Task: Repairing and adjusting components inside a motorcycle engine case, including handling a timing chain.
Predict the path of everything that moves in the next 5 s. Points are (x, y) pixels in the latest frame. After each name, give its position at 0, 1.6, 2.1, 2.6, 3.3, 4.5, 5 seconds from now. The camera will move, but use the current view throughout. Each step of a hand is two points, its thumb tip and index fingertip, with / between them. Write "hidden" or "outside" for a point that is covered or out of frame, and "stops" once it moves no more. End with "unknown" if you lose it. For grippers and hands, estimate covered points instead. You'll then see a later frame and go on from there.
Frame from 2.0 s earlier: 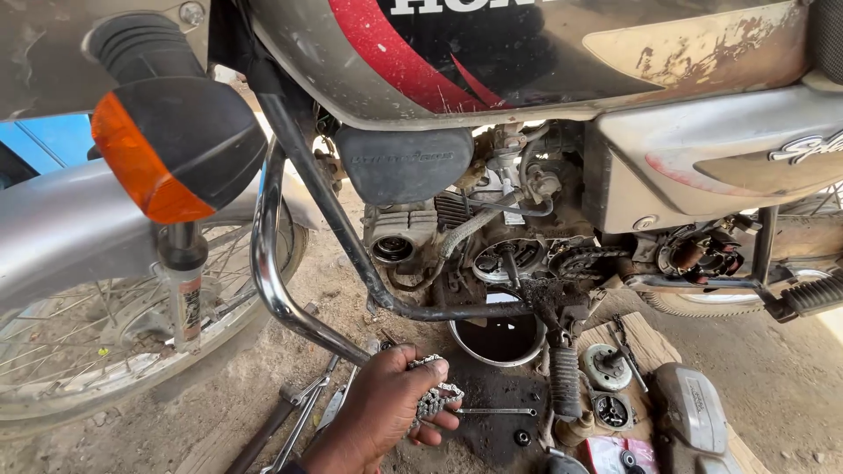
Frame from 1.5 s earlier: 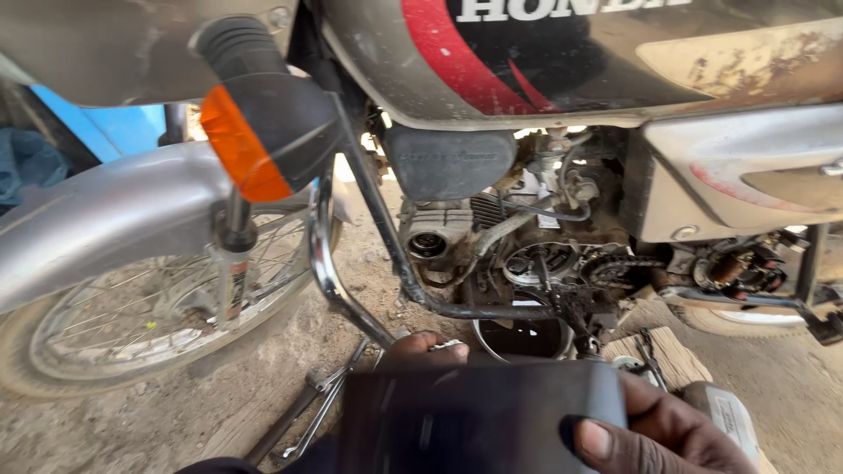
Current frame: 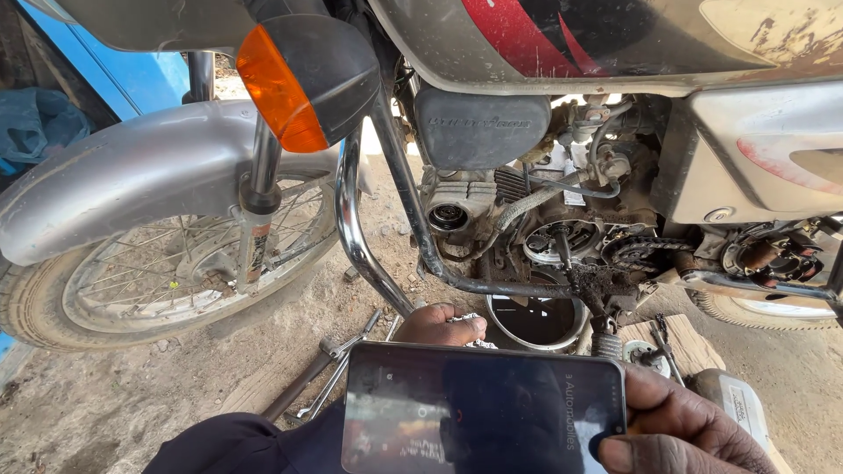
metal timing chain: (470, 329) (459, 351) (442, 366) (459, 315) (457, 312) (469, 353) (475, 346)
black smartphone: (483, 412) hidden hidden (494, 442) (508, 439) hidden hidden
left hand: (483, 323)/(484, 338) (470, 318)/(474, 323) (470, 317)/(472, 331) (471, 318)/(474, 330) (470, 315)/(474, 327) (471, 320)/(464, 324) (467, 289)/(497, 330)

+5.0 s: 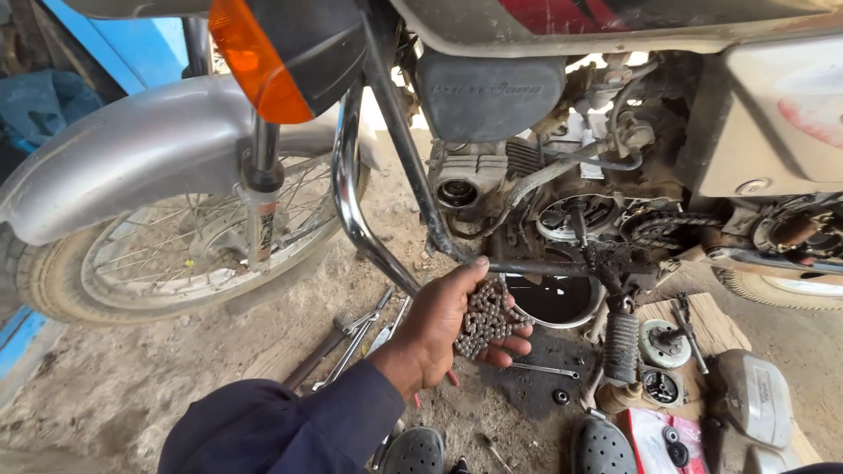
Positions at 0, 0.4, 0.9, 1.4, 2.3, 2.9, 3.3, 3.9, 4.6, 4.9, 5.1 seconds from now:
metal timing chain: (486, 319) (493, 327) (535, 377) (667, 330) (628, 297) (618, 309) (632, 301) (660, 303) (675, 305) (711, 329) (648, 413)
left hand: (477, 260)/(509, 302) (476, 258)/(523, 304) (517, 291)/(568, 349) (524, 337)/(524, 360) (453, 271)/(465, 275) (411, 259)/(455, 247) (385, 248)/(452, 246) (387, 243)/(449, 246) (388, 242)/(448, 244) (413, 261)/(463, 273) (540, 385)/(519, 376)

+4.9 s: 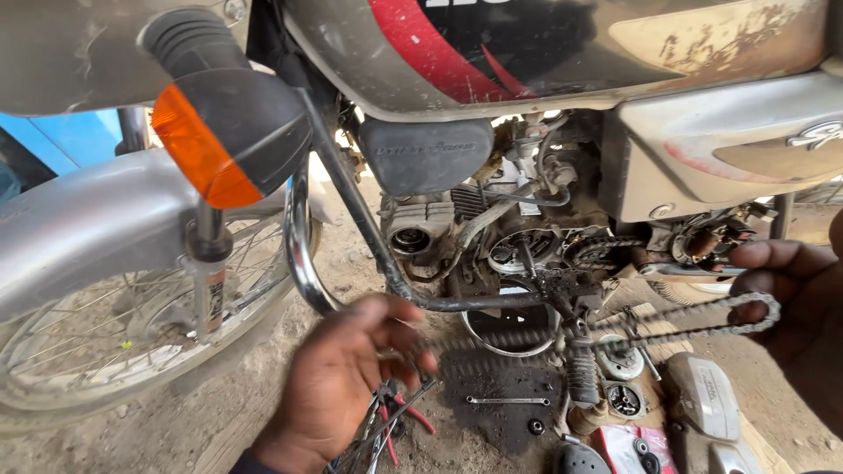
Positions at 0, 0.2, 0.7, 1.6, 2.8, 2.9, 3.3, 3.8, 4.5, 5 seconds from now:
metal timing chain: (619, 336) (585, 420) (537, 431) (520, 429) (227, 372) (254, 324) (339, 263) (357, 252) (335, 229) (370, 226)
left hand: (356, 309)/(405, 314) (486, 409)/(473, 404) (521, 469)/(536, 464) (501, 464)/(504, 451) (295, 316)/(286, 330) (310, 292)/(300, 310) (354, 236)/(364, 250) (353, 210)/(366, 232) (326, 187)/(340, 212) (328, 189)/(343, 214)
right hand: (827, 236)/(749, 266) (683, 377)/(683, 328) (566, 438)/(554, 404) (575, 425)/(574, 404) (576, 473)/(561, 449) (566, 444)/(545, 412) (462, 258)/(463, 256) (387, 243)/(384, 235) (417, 255)/(426, 255) (402, 250)/(409, 252)

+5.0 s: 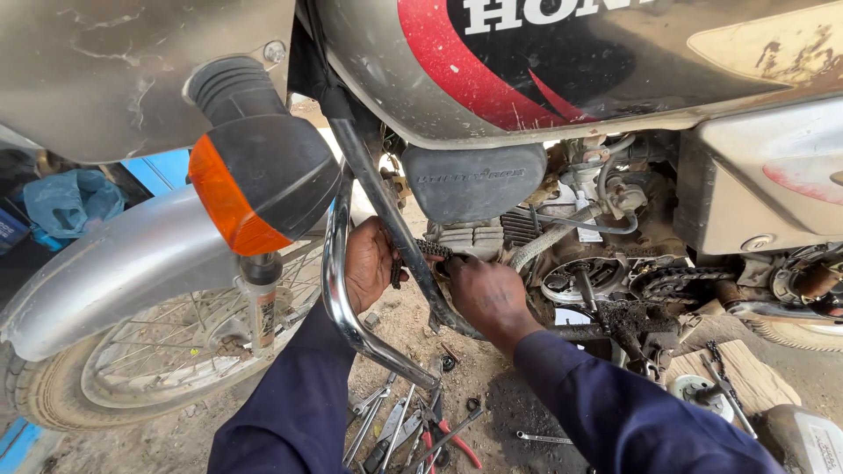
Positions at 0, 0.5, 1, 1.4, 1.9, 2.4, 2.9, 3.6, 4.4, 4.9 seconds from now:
metal timing chain: (424, 250) (408, 263) (380, 265) (390, 247) (394, 254) (410, 248) (431, 242) (433, 248) (438, 263) (437, 267)
left hand: (383, 213)/(397, 239) (388, 220)/(402, 239) (378, 239)/(391, 248) (394, 222)/(388, 245) (394, 227)/(395, 247) (387, 231)/(390, 247) (385, 221)/(386, 249) (389, 227)/(400, 246) (394, 240)/(384, 261) (403, 241)/(401, 264)
right hand: (457, 276)/(464, 276) (454, 279)/(467, 289) (470, 281)/(477, 272) (467, 290)/(481, 304) (468, 265)/(478, 268) (460, 279)/(468, 283) (444, 274)/(462, 270) (446, 272)/(460, 268) (468, 284)/(461, 277) (460, 291)/(457, 278)

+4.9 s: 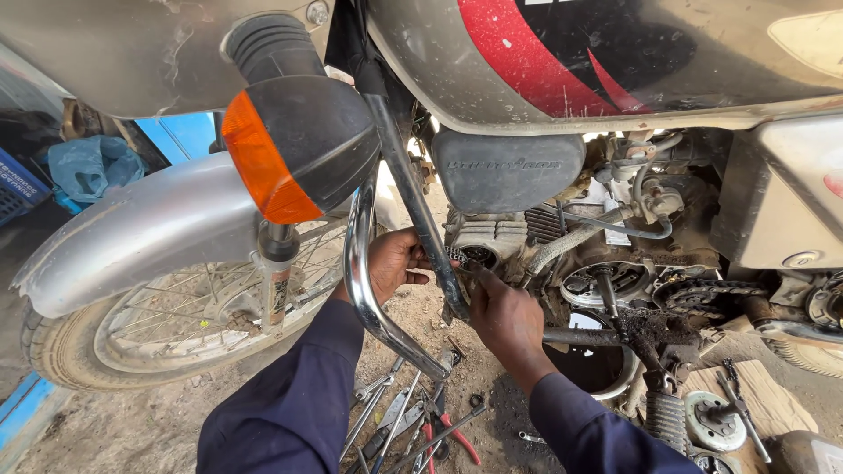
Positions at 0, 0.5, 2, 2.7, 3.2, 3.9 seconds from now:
metal timing chain: (457, 258) (462, 258) (476, 249) stops
left hand: (425, 229)/(422, 252) (431, 233)/(441, 251) (463, 245)/(462, 237) (465, 245)/(467, 240) stops
right hand: (478, 283)/(475, 270) (460, 268)/(470, 253) (473, 257)/(479, 238) (473, 267)/(479, 252) (466, 263)/(475, 246) (468, 262)/(478, 249)

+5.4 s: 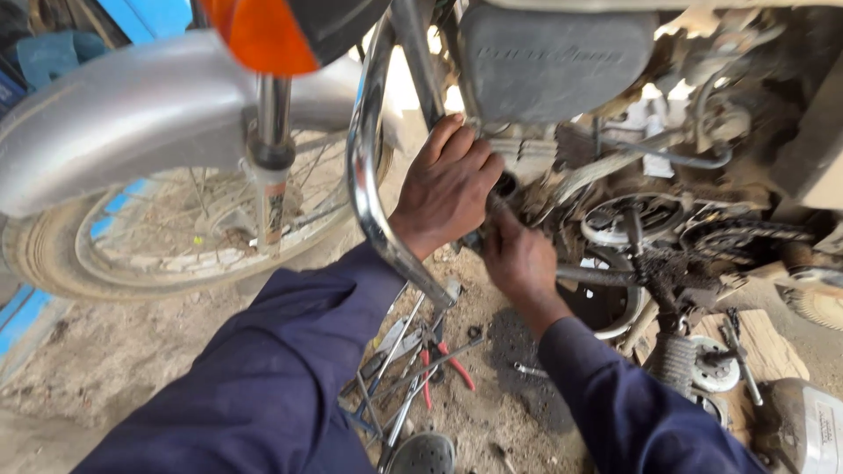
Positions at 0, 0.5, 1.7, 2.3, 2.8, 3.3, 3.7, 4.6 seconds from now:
right hand: (490, 226)/(491, 206) (494, 222)/(494, 207) (564, 256)/(614, 204) (556, 256)/(604, 201) (569, 249)/(600, 209) (586, 235)/(595, 209) (598, 211)/(593, 198) (610, 195)/(610, 210)

